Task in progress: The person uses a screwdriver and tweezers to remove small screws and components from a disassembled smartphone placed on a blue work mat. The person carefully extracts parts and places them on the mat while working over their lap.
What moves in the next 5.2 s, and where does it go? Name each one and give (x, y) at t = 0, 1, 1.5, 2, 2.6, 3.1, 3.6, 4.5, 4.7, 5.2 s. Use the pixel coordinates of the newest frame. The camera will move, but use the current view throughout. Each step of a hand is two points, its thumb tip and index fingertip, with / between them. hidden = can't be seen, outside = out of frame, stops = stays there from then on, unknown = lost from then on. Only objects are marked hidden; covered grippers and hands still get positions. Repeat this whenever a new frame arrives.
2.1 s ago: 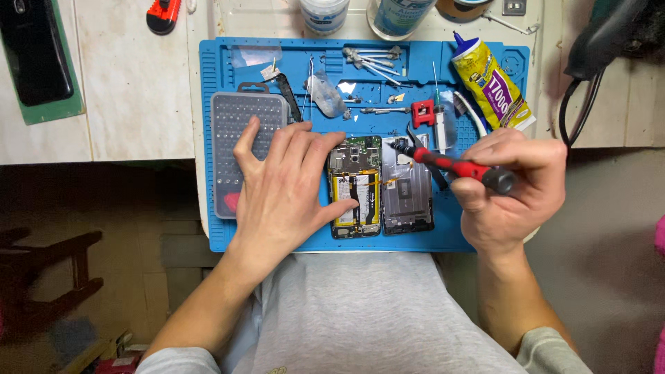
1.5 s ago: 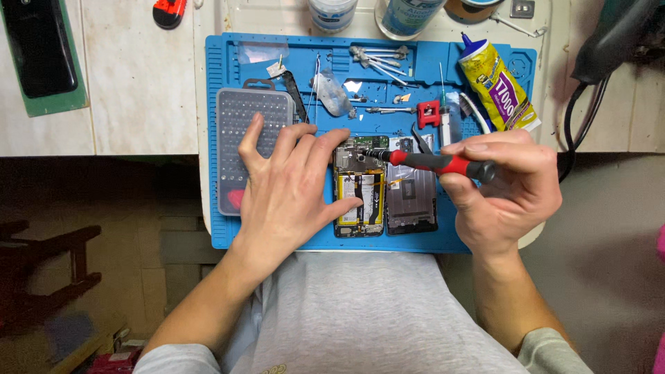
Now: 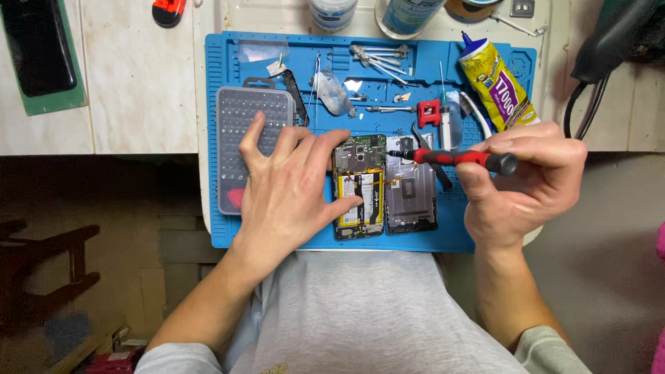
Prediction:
red and black precision screwdriver: (445, 158) (428, 151) (427, 149) (429, 149) (408, 155) (406, 151) (417, 150) (409, 142) (408, 140) (404, 144)
left hand: (361, 205)/(343, 136) (360, 205)/(344, 136) (360, 205)/(343, 136) (361, 206)/(344, 137) (360, 205)/(343, 136) (359, 204)/(344, 134) (359, 206)/(346, 135) (356, 202)/(347, 133) (358, 204)/(347, 134) (345, 193)/(346, 130)
right hand: (468, 168)/(513, 152) (451, 161)/(491, 146) (448, 158)/(490, 142) (452, 158)/(493, 142) (399, 170)/(442, 160) (403, 163)/(445, 161) (411, 170)/(469, 156) (401, 167)/(446, 146) (410, 157)/(446, 145) (404, 160)/(442, 149)

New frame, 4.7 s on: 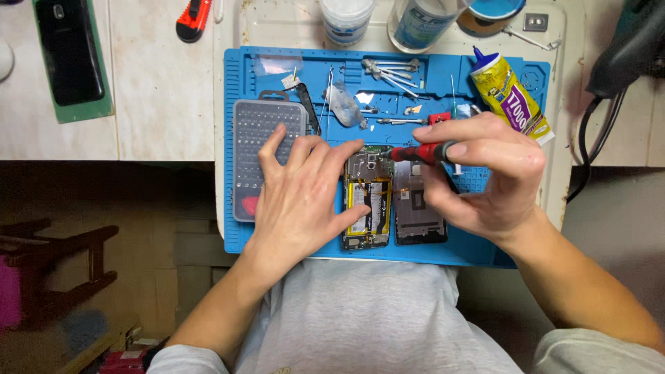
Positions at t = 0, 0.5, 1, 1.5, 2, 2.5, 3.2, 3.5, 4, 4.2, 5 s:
red and black precision screwdriver: (418, 153) (413, 156) (418, 145) (420, 138) (417, 136) (413, 133) (420, 139) (422, 133) (420, 136) stops
left hand: (368, 213)/(358, 145) (355, 202)/(357, 141) (356, 202)/(357, 143) (361, 205)/(355, 144) stops
right hand: (419, 169)/(455, 158) (413, 171)/(451, 162) (425, 158)/(458, 143) (414, 155)/(459, 124) (409, 153)/(451, 124) (424, 141)/(449, 120) (404, 156)/(457, 126) (413, 143)/(457, 120) (403, 154)/(458, 122) (424, 143)/(457, 121) (417, 149)/(452, 129)

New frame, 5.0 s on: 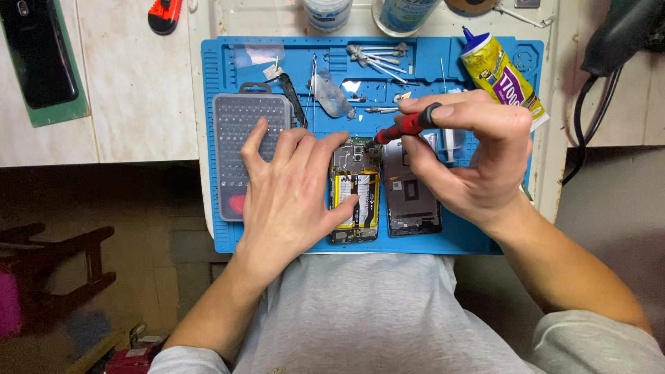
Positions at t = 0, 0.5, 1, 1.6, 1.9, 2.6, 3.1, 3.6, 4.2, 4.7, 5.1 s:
red and black precision screwdriver: (404, 127) (405, 131) (409, 127) (408, 126) (430, 119) (419, 123) (413, 133) (409, 125) (408, 124) (417, 121) (436, 118)
right hand: (406, 138)/(440, 117) (407, 140)/(443, 124) (399, 140)/(456, 115) (401, 135)/(456, 107) (432, 123)/(501, 102) (420, 130)/(482, 105) (400, 153)/(453, 124) (408, 142)/(458, 111) (404, 139)/(453, 109) (417, 127)/(477, 103) (439, 118)/(512, 96)

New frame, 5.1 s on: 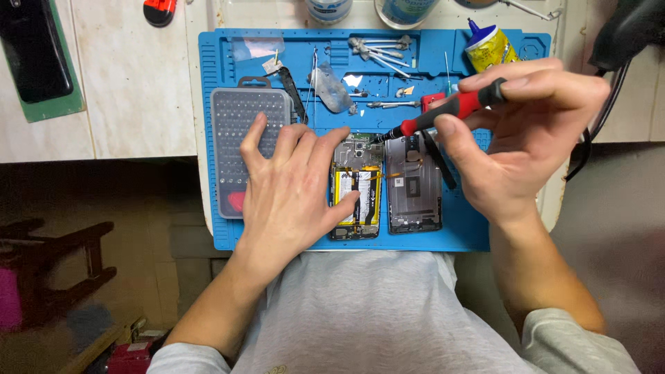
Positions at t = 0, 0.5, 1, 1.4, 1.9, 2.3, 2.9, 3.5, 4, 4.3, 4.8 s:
red and black precision screwdriver: (441, 113) (463, 112) (423, 128) (397, 149) (377, 138) (378, 142) (363, 170) (363, 170) (364, 163) (364, 162) (360, 166)
black curved tweezers: (437, 160) (437, 160) (437, 160) (437, 160) (437, 160) (437, 160) (437, 153) (437, 149) (426, 143) (427, 145) (449, 149)
left hand: (356, 195)/(342, 131) (355, 184)/(343, 134) (382, 178)/(374, 138) (400, 168)/(395, 144) (379, 153)/(369, 135) (379, 152)/(371, 135) (374, 168)/(357, 153) (379, 169)/(356, 162) (379, 173)/(381, 151) (379, 172)/(395, 140) (370, 172)/(396, 147)
right hand: (444, 113)/(521, 91) (493, 104)/(559, 89) (458, 108)/(483, 90) (425, 119)/(436, 104) (500, 88)/(518, 56) (470, 91)/(497, 61) (439, 108)/(455, 94) (432, 163)/(449, 137) (430, 158)/(435, 135) (434, 162)/(428, 134) (435, 153)/(437, 134)

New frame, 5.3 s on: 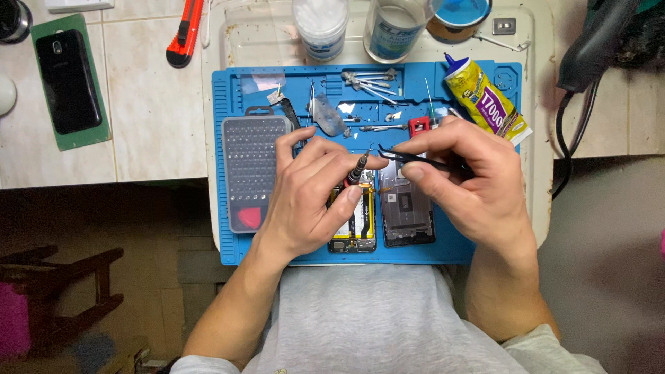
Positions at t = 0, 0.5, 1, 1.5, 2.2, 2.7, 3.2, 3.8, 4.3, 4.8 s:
black curved tweezers: (424, 162) (420, 163) (419, 162) (427, 158) (416, 161) (416, 160) (396, 165) (394, 166) (393, 164) (428, 148)
left hand: (359, 184)/(381, 164) (361, 185)/(379, 164) (360, 184)/(382, 164) (360, 183)/(381, 163) (351, 180)/(369, 151) (350, 176)/(357, 161) stops
right hand: (407, 166)/(404, 148) (403, 167)/(399, 151) (403, 163)/(400, 152) (408, 162)/(405, 147) (402, 164)/(400, 148) (400, 164)/(401, 151) (380, 171)/(381, 156) (377, 170)/(378, 157) (379, 166)/(379, 156) (416, 149)/(421, 139)

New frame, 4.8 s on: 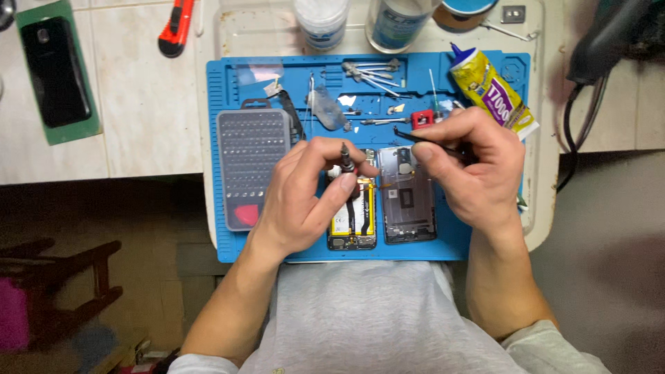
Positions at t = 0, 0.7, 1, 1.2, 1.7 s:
black curved tweezers: (433, 143) (458, 129) (453, 131) (453, 129) hidden
right hand: (421, 145)/(426, 135) (447, 125)/(455, 125) (441, 128)/(447, 126) (442, 127)/(448, 126) (383, 185)/(388, 149)

